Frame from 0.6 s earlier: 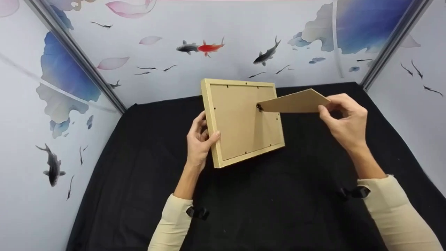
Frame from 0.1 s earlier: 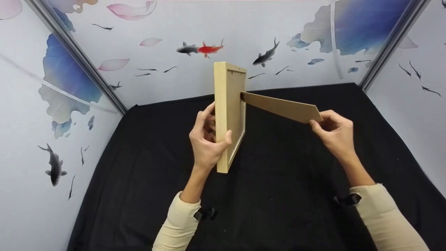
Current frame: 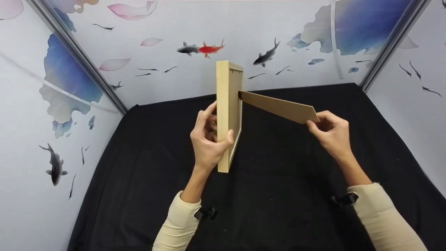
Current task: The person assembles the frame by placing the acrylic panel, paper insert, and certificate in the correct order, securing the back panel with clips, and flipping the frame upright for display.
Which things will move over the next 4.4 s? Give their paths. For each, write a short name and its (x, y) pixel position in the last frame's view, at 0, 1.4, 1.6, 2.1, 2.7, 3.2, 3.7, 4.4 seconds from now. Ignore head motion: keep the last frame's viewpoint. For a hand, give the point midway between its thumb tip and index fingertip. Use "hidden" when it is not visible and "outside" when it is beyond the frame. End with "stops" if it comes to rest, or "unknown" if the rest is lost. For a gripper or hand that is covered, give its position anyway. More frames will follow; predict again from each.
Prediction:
wooden picture frame with certificate: (229, 115) (234, 114) (236, 113) (236, 109) (266, 111) (266, 118) (262, 126) (256, 120)
left hand: (227, 119) (252, 125) (257, 126) (263, 133) (218, 138) (223, 132) (213, 140) (215, 135)
right hand: (312, 122) (249, 81) (255, 81) (262, 76) (298, 78) (319, 77) (329, 95) (312, 96)

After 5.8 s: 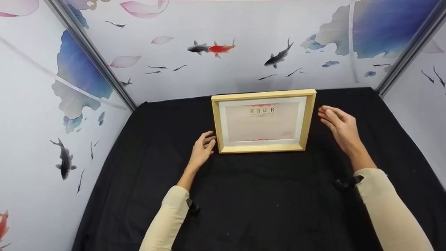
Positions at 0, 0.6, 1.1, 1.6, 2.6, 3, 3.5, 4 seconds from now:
wooden picture frame with certificate: (263, 122) (251, 118) (251, 118) (251, 118) (252, 112) (256, 109) (260, 113) (259, 124)
left hand: (216, 137) (197, 147) (196, 148) (207, 136) (218, 135) (215, 138) (215, 134) (219, 136)
right hand: (326, 112) (334, 134) (331, 137) (306, 129) (300, 128) (310, 130) (310, 131) (304, 138)

